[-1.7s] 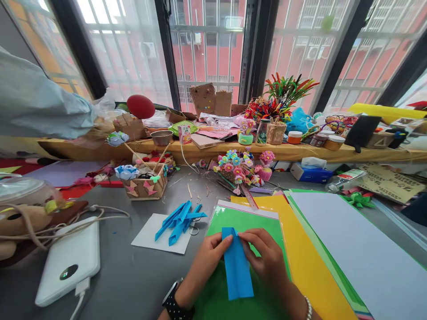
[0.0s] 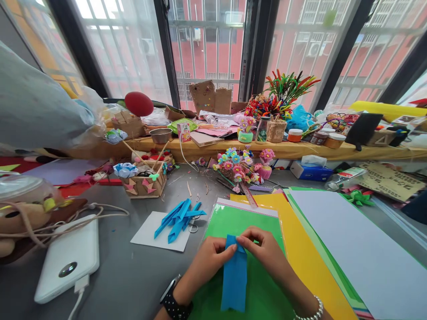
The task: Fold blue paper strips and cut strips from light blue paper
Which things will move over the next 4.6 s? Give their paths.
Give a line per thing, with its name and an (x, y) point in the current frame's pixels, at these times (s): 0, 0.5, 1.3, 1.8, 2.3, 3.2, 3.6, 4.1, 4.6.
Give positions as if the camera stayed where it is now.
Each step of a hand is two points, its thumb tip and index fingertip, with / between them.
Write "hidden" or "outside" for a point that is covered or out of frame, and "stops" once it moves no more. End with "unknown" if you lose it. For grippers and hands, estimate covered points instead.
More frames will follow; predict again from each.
blue paper strip: (235, 273) (234, 271) (230, 272) (231, 231) (222, 226) (232, 219) (243, 228) (243, 228) (231, 218)
left hand: (241, 245)/(226, 262) (242, 247)/(228, 262) (239, 248)/(229, 261) (234, 234)/(231, 227) (235, 238)/(235, 242) (234, 235)/(233, 247) (240, 238)/(237, 254) (242, 246)/(236, 254) (233, 233)/(227, 244)
right hand: (238, 237)/(240, 246) (239, 234)/(242, 246) (242, 235)/(245, 252) (247, 225)/(248, 230) (239, 233)/(243, 244) (235, 237)/(240, 254) (237, 236)/(236, 241) (239, 233)/(241, 246) (244, 241)/(233, 237)

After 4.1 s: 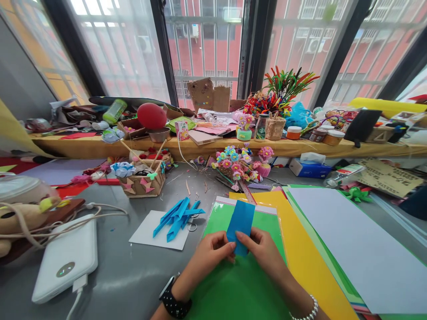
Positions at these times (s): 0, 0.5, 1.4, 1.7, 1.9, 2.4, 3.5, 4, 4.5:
blue paper strip: (241, 226) (229, 216) (236, 215) (235, 216) (236, 215) (231, 216) (228, 219) (229, 220) (225, 217)
left hand: (241, 244)/(234, 252) (231, 231)/(225, 242) (236, 235)/(237, 244) (239, 238)/(238, 249) (239, 241)/(239, 248) (239, 241)/(237, 246) (235, 236)/(235, 232) (234, 236)/(233, 236) (231, 233)/(229, 234)
right hand: (237, 231)/(239, 244) (242, 238)/(231, 235) (241, 234)/(238, 238) (239, 233)/(237, 231) (238, 234)/(238, 230) (240, 231)/(243, 214) (236, 233)/(240, 245) (235, 235)/(241, 247) (232, 237)/(232, 248)

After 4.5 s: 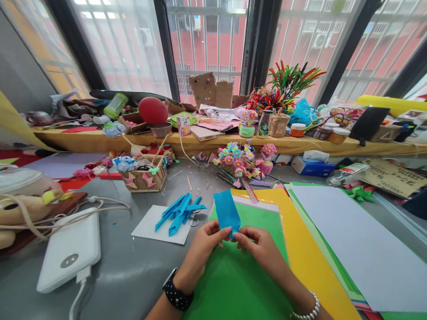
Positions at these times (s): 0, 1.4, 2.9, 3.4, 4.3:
blue paper strip: (227, 212) (230, 237) (234, 259) (234, 260) (234, 263)
left hand: (233, 229)/(231, 230) (228, 230)/(231, 230) (231, 225)/(222, 241) (231, 227)/(222, 241) (234, 232)/(234, 240)
right hand: (234, 233)/(234, 244) (239, 235)/(239, 241) (242, 238)/(233, 231) (241, 242)/(232, 235) (242, 228)/(241, 236)

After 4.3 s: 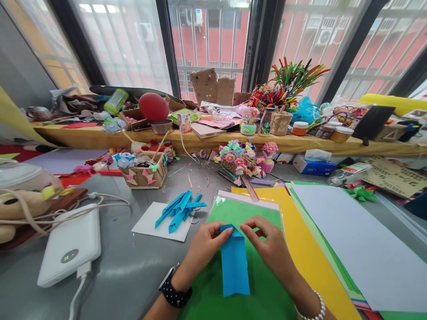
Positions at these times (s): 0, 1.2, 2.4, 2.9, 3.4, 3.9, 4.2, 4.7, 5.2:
blue paper strip: (234, 261) (229, 268) (228, 268) (228, 266) (227, 269) (236, 221) (233, 211) (228, 209) (230, 214)
left hand: (235, 230)/(234, 238) (242, 244)/(235, 255) (242, 241)/(231, 251) (241, 239)/(229, 250) (243, 244)/(232, 256) (235, 228)/(234, 225) (230, 221)/(229, 229) (233, 225)/(231, 232) (234, 228)/(232, 237)
right hand: (242, 227)/(241, 234) (238, 228)/(241, 240) (239, 228)/(240, 240) (238, 230)/(240, 243) (235, 233)/(240, 241) (254, 214)/(255, 217) (250, 218)/(256, 221) (242, 223)/(240, 234) (247, 228)/(238, 221)

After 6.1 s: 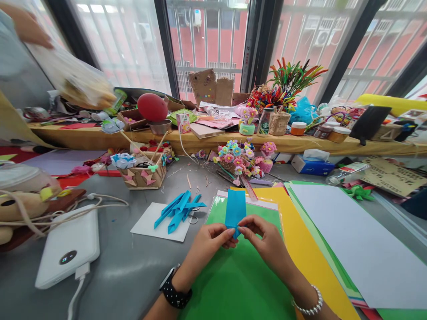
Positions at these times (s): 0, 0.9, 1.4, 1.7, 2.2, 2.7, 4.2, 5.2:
blue paper strip: (236, 212) (233, 211) (234, 212) (231, 216) (225, 214) (229, 213) (225, 217) (234, 242)
left hand: (238, 230)/(237, 241) (240, 235)/(235, 242) (239, 233)/(239, 236) (238, 231)/(233, 234) (233, 229)/(236, 226) (234, 228)/(233, 228) (235, 230)/(233, 232) (234, 228)/(237, 230)
right hand: (240, 227)/(239, 228) (239, 225)/(243, 239) (238, 226)/(244, 240) (236, 229)/(243, 242) (231, 236)/(237, 247) (234, 235)/(241, 245) (233, 237)/(241, 247) (236, 229)/(239, 238)

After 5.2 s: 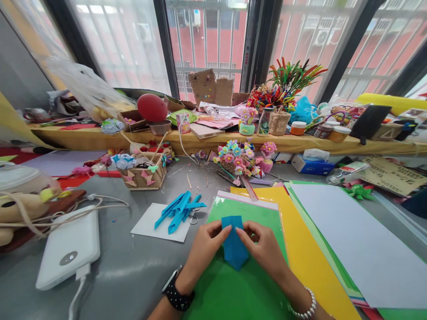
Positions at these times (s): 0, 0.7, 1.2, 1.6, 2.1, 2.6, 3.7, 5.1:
blue paper strip: (234, 243) (235, 250) (235, 251) (234, 251) (231, 249) (233, 254) (235, 272) (235, 271)
left hand: (235, 228)/(237, 230) (235, 229)/(231, 239) (235, 227)/(231, 240) (233, 228)/(229, 239) (231, 226)/(223, 239) (234, 231)/(223, 244) (242, 249)/(235, 255) (240, 243)/(233, 250)
right hand: (237, 229)/(239, 238) (245, 232)/(236, 229) (244, 236)/(235, 228) (243, 238)/(235, 230) (238, 234)/(232, 229) (239, 229)/(242, 238) (238, 234)/(244, 247) (238, 232)/(248, 249)

